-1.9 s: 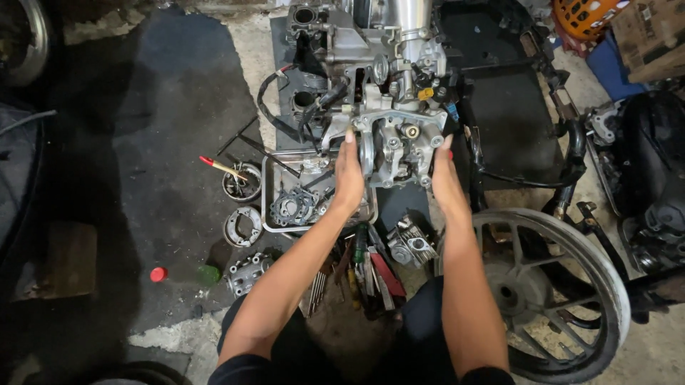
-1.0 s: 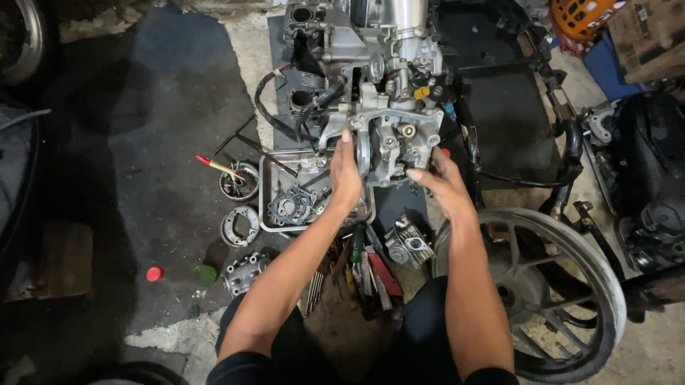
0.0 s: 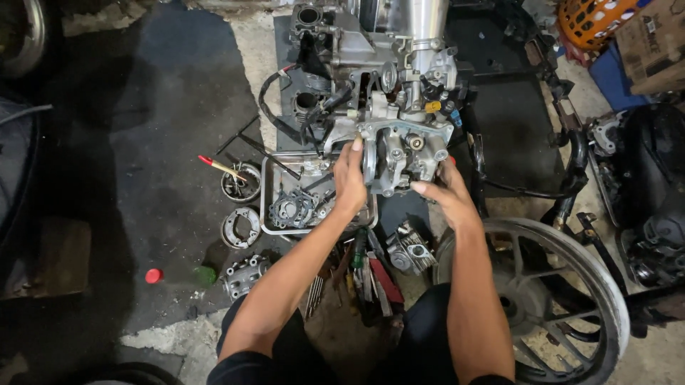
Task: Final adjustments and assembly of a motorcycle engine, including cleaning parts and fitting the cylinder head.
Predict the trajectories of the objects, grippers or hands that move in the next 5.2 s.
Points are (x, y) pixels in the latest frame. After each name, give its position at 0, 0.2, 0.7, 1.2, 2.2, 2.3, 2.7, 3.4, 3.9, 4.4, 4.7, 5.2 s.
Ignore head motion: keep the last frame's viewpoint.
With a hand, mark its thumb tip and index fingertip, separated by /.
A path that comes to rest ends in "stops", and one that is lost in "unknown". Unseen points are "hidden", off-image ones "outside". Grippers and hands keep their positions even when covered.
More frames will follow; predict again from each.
right hand: (415, 186)/(430, 148) (413, 183)/(435, 142) (415, 184)/(436, 142) (411, 187)/(435, 143) (417, 206)/(424, 151) stops

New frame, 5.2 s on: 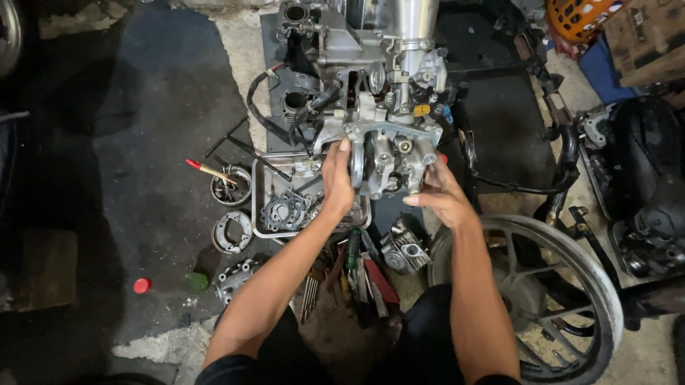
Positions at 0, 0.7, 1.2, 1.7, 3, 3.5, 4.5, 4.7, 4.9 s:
right hand: (409, 205)/(420, 150) (411, 204)/(416, 152) (409, 203)/(415, 152) (409, 204)/(415, 146) (426, 147)/(423, 121) (428, 147)/(424, 121) (429, 140)/(425, 115) (434, 135)/(427, 114) (429, 134)/(423, 116)

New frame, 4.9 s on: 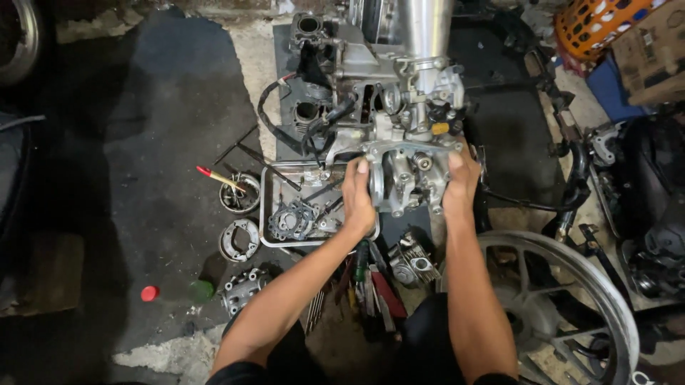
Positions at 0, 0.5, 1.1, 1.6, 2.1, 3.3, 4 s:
silver cylinder head with throttle body and intake funnel: (411, 150) (408, 150) (407, 152) (413, 148) (409, 150) (414, 139) (416, 134)
left hand: (364, 164)/(372, 163) (358, 165)/(369, 161) (356, 166)/(369, 163) (361, 163)/(373, 162) (364, 166)/(372, 162) (358, 153)/(370, 150) (357, 144)/(357, 146)
right hand: (448, 154)/(442, 136) (458, 155)/(451, 142) (461, 169)/(440, 139) (448, 164)/(443, 138) (444, 163)/(440, 138) (455, 148)/(443, 133) (463, 146)/(448, 139)

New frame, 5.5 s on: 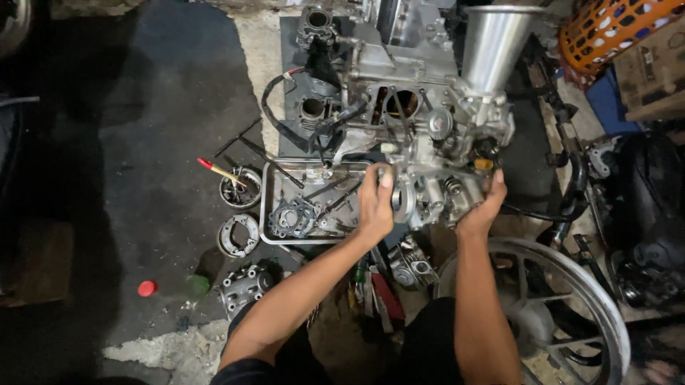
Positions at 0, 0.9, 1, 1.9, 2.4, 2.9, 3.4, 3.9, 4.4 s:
silver cylinder head with throttle body and intake funnel: (446, 169) (432, 156) stops
left hand: (388, 179)/(393, 171) (378, 167)/(387, 164) (379, 165)/(385, 160) (378, 164)/(386, 161) (378, 164)/(382, 157) (378, 165)/(384, 161) stops
right hand: (500, 179)/(475, 170) (488, 154)/(476, 147) (488, 155)/(477, 147) (483, 154)/(466, 143) (497, 164)/(466, 153) (431, 228)/(442, 179) (430, 229)/(437, 184) stops

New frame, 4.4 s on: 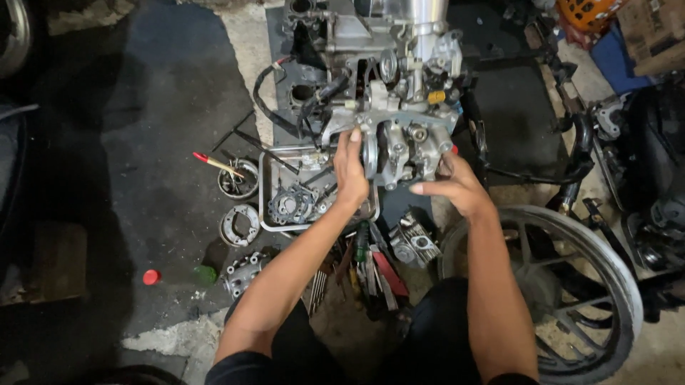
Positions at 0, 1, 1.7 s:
silver cylinder head with throttle body and intake funnel: (406, 121) (409, 123) (402, 139)
left hand: (356, 133)/(364, 132) (351, 93)/(348, 124) outside/(353, 78)
right hand: (416, 191)/(421, 150) (465, 108)/(435, 136) (433, 198)/(429, 193)

